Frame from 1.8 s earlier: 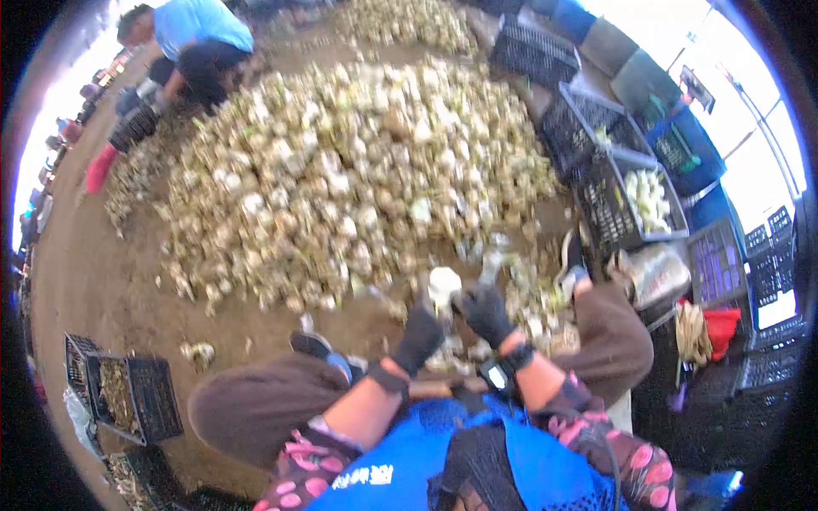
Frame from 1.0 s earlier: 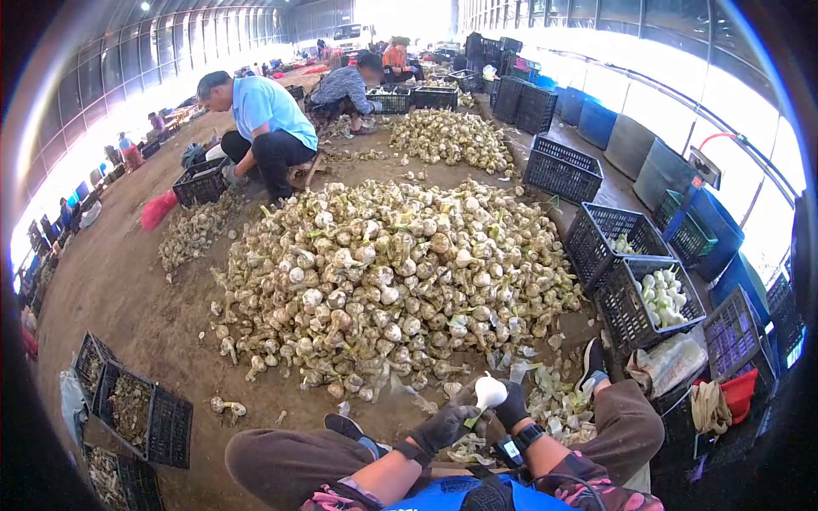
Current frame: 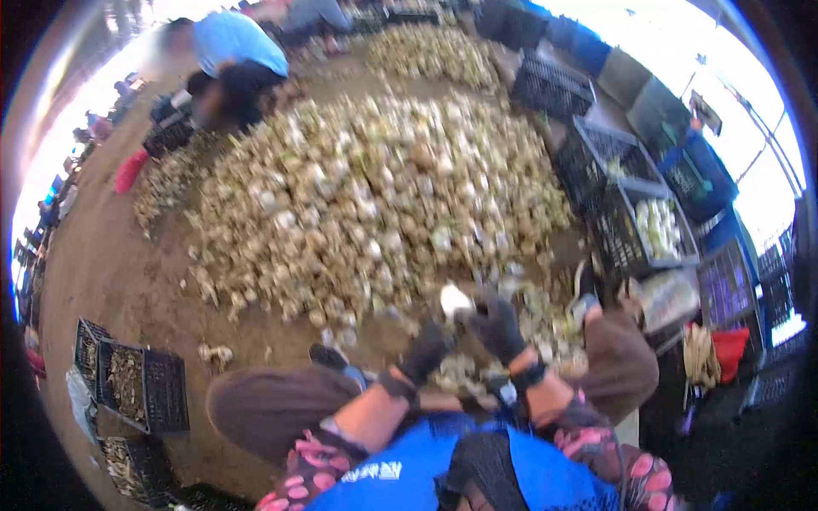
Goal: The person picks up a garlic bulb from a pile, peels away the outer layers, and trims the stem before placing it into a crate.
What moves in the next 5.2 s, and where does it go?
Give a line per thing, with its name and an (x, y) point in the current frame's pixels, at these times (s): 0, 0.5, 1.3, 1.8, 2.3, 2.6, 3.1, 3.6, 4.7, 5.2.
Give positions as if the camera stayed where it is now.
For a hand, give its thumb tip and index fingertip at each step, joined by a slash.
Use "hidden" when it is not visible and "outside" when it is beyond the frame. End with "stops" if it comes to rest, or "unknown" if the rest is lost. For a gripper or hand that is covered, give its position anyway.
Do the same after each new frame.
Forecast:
garlic bulb: (455, 301) (451, 301) (453, 307) (469, 310) (480, 315) (468, 309) (473, 303) (495, 318) (493, 336) (494, 329)
left hand: (463, 324)/(456, 297) (452, 319)/(452, 299) (456, 326)/(460, 314) (463, 325)/(473, 324) (476, 335)/(481, 318) (467, 323)/(468, 305) (460, 315)/(473, 320) (475, 324)/(492, 337) (501, 357)/(502, 348) (506, 348)/(507, 348)
right hand: (466, 310)/(468, 291) (463, 320)/(474, 315) (467, 316)/(476, 315) (490, 312)/(495, 306) (500, 300)/(495, 300) (485, 311)/(488, 306) (499, 312)/(495, 307) (527, 289)/(524, 293) (499, 324)/(497, 324) (507, 321)/(508, 316)

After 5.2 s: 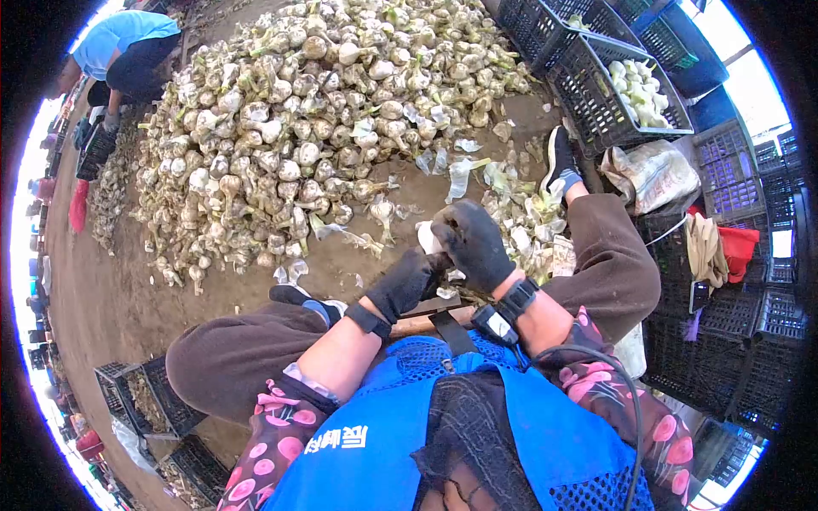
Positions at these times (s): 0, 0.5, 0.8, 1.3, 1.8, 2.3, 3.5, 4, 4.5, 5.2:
garlic bulb: (429, 238) (428, 237) (428, 232) (424, 229) (417, 228) (423, 225) (482, 209) hidden hidden hidden
garlic bulb: (381, 210) (381, 210) (381, 210) (381, 210) (381, 210) (381, 210) (381, 210) (381, 210) (396, 212) (416, 229)
left hand: (451, 259)/(455, 258) (435, 253)/(427, 234) (429, 252)/(418, 232) (430, 246)/(416, 224) (427, 251)/(399, 222) (432, 241)/(419, 224) (453, 251)/(466, 252) (444, 267)/(460, 264) (378, 223)/(383, 223) (386, 235)/(395, 241)
right hand: (442, 225)/(445, 217) (441, 237)/(445, 224) (437, 236)/(448, 228) (441, 231)/(455, 225) (431, 239)/(442, 238) (458, 217)/(464, 220) (478, 210)/(471, 194) (405, 209)/(396, 195) (384, 220)/(385, 203) (402, 252)/(408, 216)

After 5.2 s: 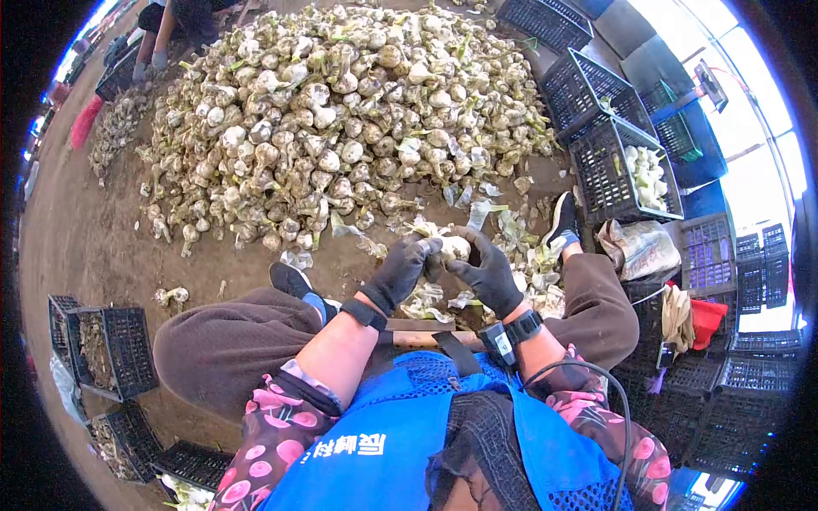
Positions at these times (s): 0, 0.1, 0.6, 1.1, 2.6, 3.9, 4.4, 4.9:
garlic bulb: (452, 248) (456, 246) (459, 250) (470, 251) (452, 245) (614, 194) hidden hidden
left hand: (436, 244)/(441, 252) (439, 244)/(443, 244) (443, 247)/(456, 241) (435, 278)/(432, 249) (452, 270)/(449, 230) (466, 273)/(468, 266) (460, 278)/(474, 273) (437, 265)/(449, 251)
right hand: (449, 262)/(457, 233) (456, 255)/(463, 229) (470, 241)/(464, 235) (484, 238)/(470, 236) (467, 250)/(474, 248) (613, 197)/(604, 192) (364, 273)/(348, 253) (489, 268)/(487, 248)

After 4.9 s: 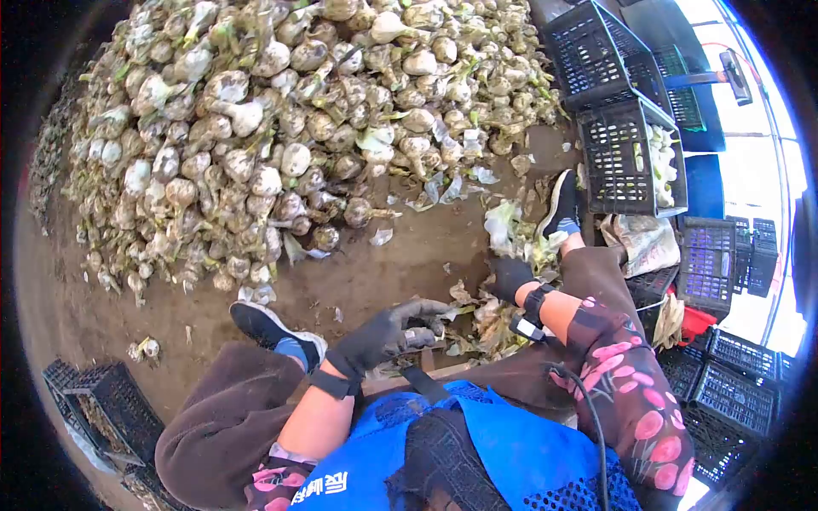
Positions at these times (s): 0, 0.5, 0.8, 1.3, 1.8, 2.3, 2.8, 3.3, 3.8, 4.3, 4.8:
garlic bulb: hidden hidden hidden hidden hidden hidden hidden hidden (338, 221) (415, 253) (483, 316)
small knife: hidden hidden hidden hidden hidden hidden (337, 392) (293, 337) (406, 352) (365, 264) hidden
left hand: (433, 342)/(445, 313) (445, 330)/(451, 302) (460, 345)/(466, 316) (456, 349)/(458, 320) (441, 367)/(442, 339) (425, 359)/(426, 339) (331, 373)/(336, 361) (285, 322)/(277, 293) (404, 361)/(407, 335) (401, 300)/(382, 269) (475, 344)/(489, 314)
right hand: (483, 282)/(480, 255) (496, 280)/(492, 268) (458, 298)/(458, 292) (541, 386)/(545, 362) (556, 460)/(552, 437) (462, 330)/(455, 310) (263, 325)/(241, 305) (264, 272)/(256, 246) (373, 248)/(359, 224) (436, 247)/(427, 235) (488, 314)/(498, 268)

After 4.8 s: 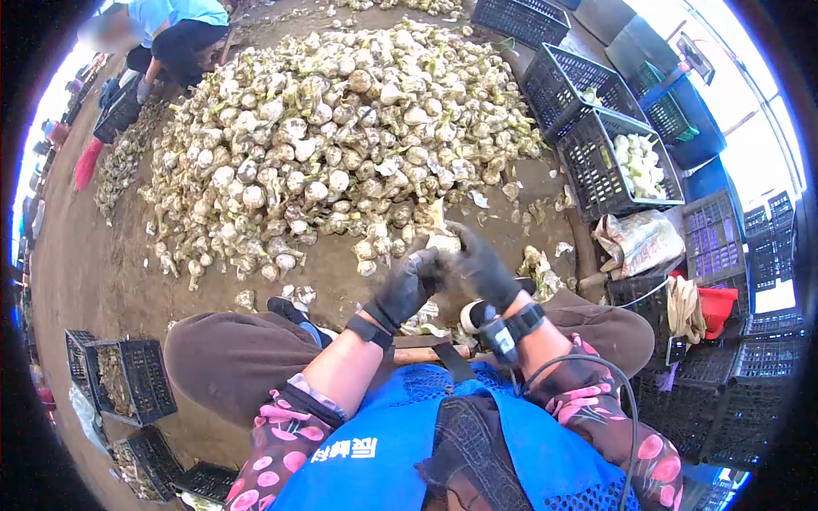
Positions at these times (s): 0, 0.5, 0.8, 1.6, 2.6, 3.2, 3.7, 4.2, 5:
left hand: (430, 251)/(443, 236) (438, 248)/(435, 239) (443, 253)/(445, 237) (436, 240)/(437, 236) (438, 243)/(435, 233) (438, 241)/(438, 231) (436, 247)/(440, 237) (432, 254)/(444, 239) (438, 266)/(442, 245)
right hand: (449, 246)/(454, 216) (441, 264)/(450, 223) (450, 257)/(462, 221) (444, 262)/(453, 225) (442, 265)/(450, 228) (453, 250)/(447, 234) (462, 242)/(449, 242) (461, 240)/(440, 236) (453, 253)/(448, 234)

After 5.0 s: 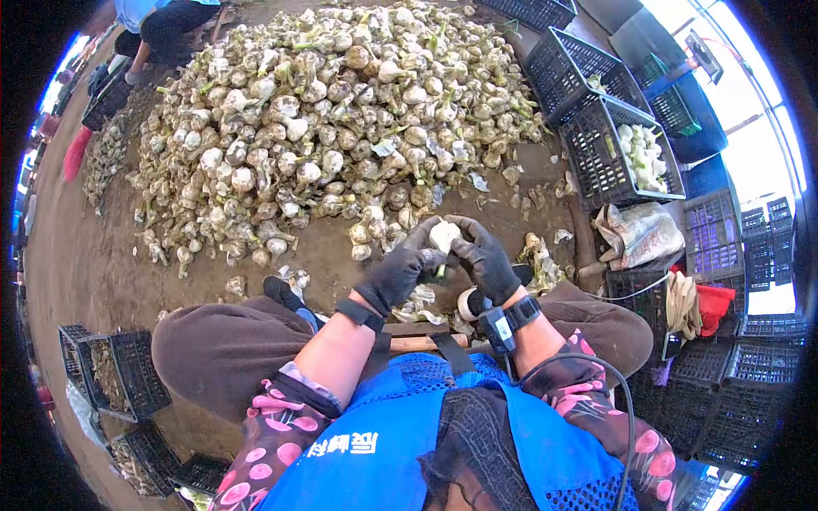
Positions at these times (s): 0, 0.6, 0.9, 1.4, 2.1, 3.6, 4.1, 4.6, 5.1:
garlic bulb: (445, 238) (444, 241) (451, 258) (450, 259) (562, 145) hidden hidden hidden hidden
left hand: (440, 255)/(443, 232) (440, 263)/(439, 226) (438, 276)/(455, 240) (440, 260)/(449, 249) (431, 270)/(433, 259) (423, 230)/(433, 234) (434, 239)/(440, 227) (436, 234)/(437, 221) (434, 251)/(446, 212)
right hand: (455, 242)/(450, 220) (460, 241)/(466, 244) (486, 218)/(476, 222) (464, 246)/(463, 247) (569, 153)/(559, 146) (436, 256)/(450, 221) (438, 265)/(457, 224) (441, 258)/(461, 221) (471, 229)/(456, 224)

